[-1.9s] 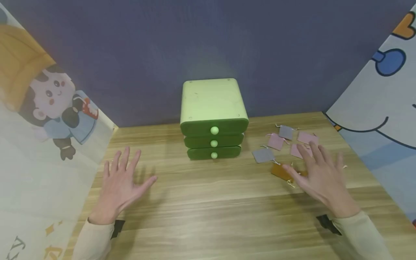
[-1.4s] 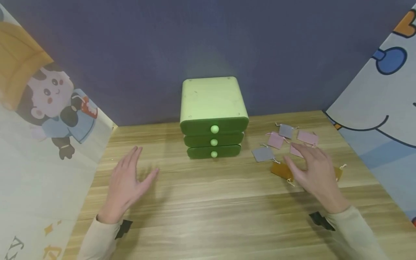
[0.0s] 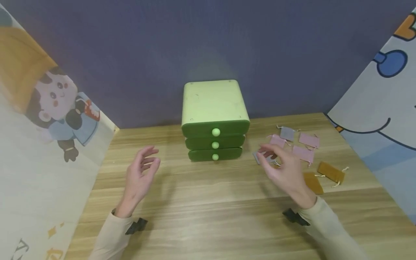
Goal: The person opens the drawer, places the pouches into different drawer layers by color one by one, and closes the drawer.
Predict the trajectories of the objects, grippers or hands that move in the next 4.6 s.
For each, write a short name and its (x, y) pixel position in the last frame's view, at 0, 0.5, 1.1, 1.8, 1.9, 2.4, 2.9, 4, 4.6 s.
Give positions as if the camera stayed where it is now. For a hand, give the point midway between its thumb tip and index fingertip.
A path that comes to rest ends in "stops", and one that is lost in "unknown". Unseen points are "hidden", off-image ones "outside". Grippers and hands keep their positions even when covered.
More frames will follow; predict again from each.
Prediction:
green drawer with round knob: (216, 129) (216, 129) (216, 129) (216, 129) (216, 129) (216, 129) (216, 130) (217, 135) (217, 139)
left hand: (156, 153) (162, 150) (168, 144) (178, 140) (179, 140) (182, 135) (185, 133) (181, 134) (181, 134)
right hand: (262, 152) (250, 152) (237, 148) (229, 143) (228, 142) (220, 135) (216, 135) (218, 144) (219, 150)

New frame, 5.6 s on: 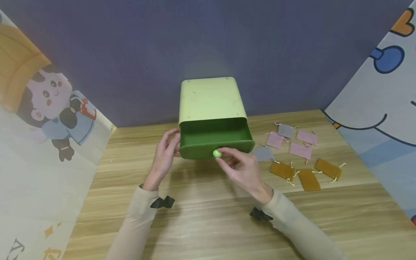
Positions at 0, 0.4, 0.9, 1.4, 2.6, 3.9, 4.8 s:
green drawer with round knob: (216, 142) (217, 145) (217, 148) stops
right hand: (220, 157) (220, 163) (220, 170) (222, 173) (250, 157) (263, 142) (263, 154)

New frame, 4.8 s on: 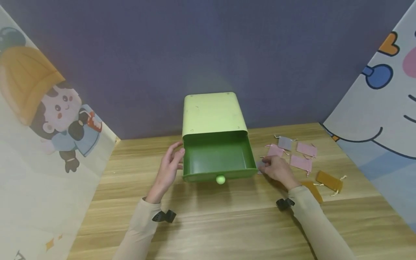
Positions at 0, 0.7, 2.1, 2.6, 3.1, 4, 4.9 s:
gray drawstring pouch: (262, 166) (261, 166) (259, 160) (259, 157) (261, 151) (263, 142) (255, 137)
right hand: (264, 165) (263, 166) (262, 159) (264, 155) (267, 150) (267, 142) (260, 138)

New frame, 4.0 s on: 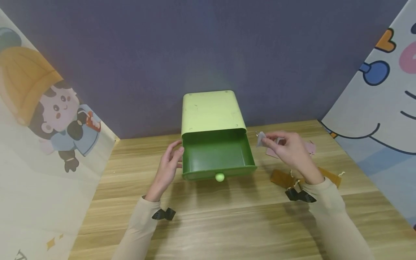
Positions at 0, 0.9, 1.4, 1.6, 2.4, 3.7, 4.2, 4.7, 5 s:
gray drawstring pouch: (261, 139) (254, 134) (243, 137) (238, 139) (224, 142) (214, 158) stops
right hand: (266, 140) (258, 135) (247, 138) (242, 140) (229, 142) (242, 131) (254, 123) (264, 125) (271, 127)

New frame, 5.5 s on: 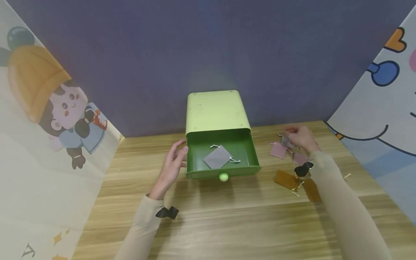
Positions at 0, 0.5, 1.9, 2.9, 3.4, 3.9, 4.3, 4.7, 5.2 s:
gray drawstring pouch: (287, 142) (287, 141) (289, 140) (288, 138) (283, 137) (277, 134) (272, 131) (269, 132) (263, 131)
right hand: (287, 132) (293, 142) (296, 145) (296, 140) (292, 139) (285, 134) (278, 132) (276, 131) (270, 131)

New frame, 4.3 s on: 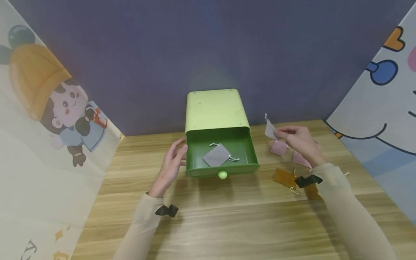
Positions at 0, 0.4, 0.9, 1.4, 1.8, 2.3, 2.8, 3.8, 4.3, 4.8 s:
gray drawstring pouch: (270, 130) (268, 130) (261, 129) (248, 135) (239, 140) (228, 145) (224, 147) (222, 153) stops
right hand: (277, 131) (275, 130) (269, 130) (256, 136) (246, 141) (238, 146) (234, 146) (239, 143) (244, 145) (241, 158)

